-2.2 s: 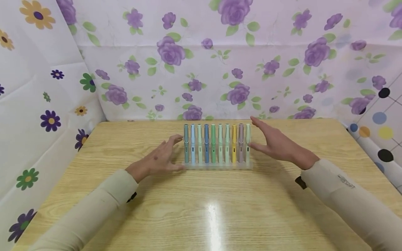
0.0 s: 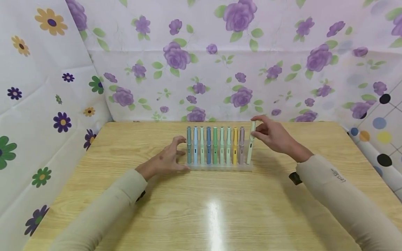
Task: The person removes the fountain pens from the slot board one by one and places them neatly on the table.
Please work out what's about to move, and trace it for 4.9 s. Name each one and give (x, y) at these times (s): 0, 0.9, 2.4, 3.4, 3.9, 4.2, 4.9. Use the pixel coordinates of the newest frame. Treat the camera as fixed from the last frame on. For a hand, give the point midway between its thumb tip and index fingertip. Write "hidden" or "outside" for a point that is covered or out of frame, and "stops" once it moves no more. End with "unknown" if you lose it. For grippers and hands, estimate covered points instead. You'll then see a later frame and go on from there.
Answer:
pale green fountain pen: (251, 142) (263, 153) (267, 160) stops
right hand: (248, 127) (258, 135) (259, 146) (257, 138) (248, 134) (244, 131) (238, 131)

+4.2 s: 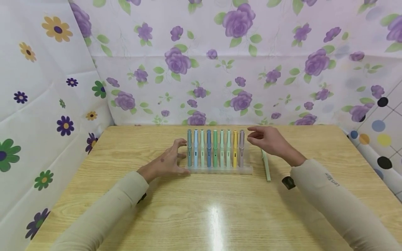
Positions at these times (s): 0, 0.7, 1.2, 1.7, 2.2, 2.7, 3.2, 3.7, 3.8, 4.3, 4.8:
mauve fountain pen: (242, 149) (242, 149) (244, 145) (256, 144) (266, 149) (272, 153) (273, 160) (274, 163) (274, 163) (271, 163) (270, 162)
right hand: (244, 134) (239, 134) (242, 130) (251, 128) (258, 130) (265, 136) (266, 143) (265, 147) stops

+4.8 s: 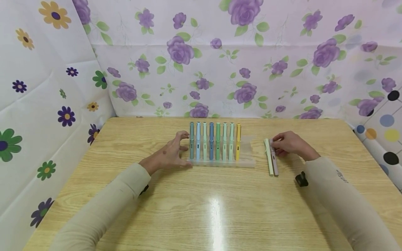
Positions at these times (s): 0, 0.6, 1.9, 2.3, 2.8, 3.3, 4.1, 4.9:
yellow fountain pen: (238, 142) (238, 142) (238, 142) (238, 142) (238, 142) (239, 143) (255, 141) (271, 143)
right hand: (267, 142) (271, 136) (250, 124) (242, 125) (237, 126) (237, 128) (252, 122) (264, 124)

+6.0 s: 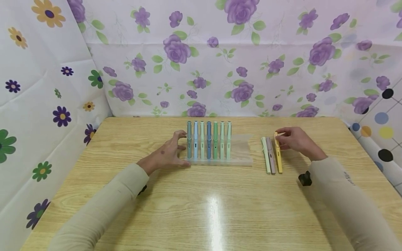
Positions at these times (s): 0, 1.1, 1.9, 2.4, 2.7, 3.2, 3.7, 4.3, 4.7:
right hand: (271, 134) (268, 139) (271, 132) (262, 126) (254, 125) (245, 122) (236, 123) (228, 123) (226, 126)

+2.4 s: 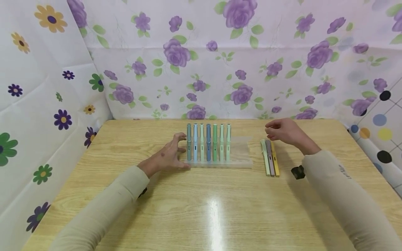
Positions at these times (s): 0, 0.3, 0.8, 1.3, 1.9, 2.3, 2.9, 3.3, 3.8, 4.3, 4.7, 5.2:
mint green fountain pen: (228, 144) (228, 144) (228, 144) (228, 144) (228, 144) (229, 143) (236, 139) (245, 140) (257, 141) (270, 141) (278, 144) (283, 151)
right hand: (261, 128) (254, 127) (244, 124) (235, 125) (228, 125) (225, 128) (232, 121) (240, 121) (250, 120) (263, 121) (270, 124) (274, 132)

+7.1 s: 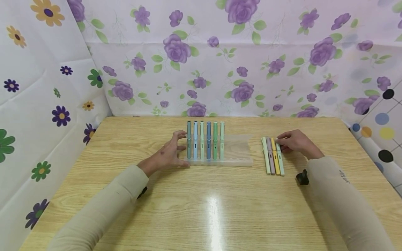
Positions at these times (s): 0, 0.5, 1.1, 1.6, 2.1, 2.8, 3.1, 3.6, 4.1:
right hand: (271, 140) (273, 138) (272, 126) (262, 121) (247, 119) (232, 122) (227, 123) (221, 124) (221, 126)

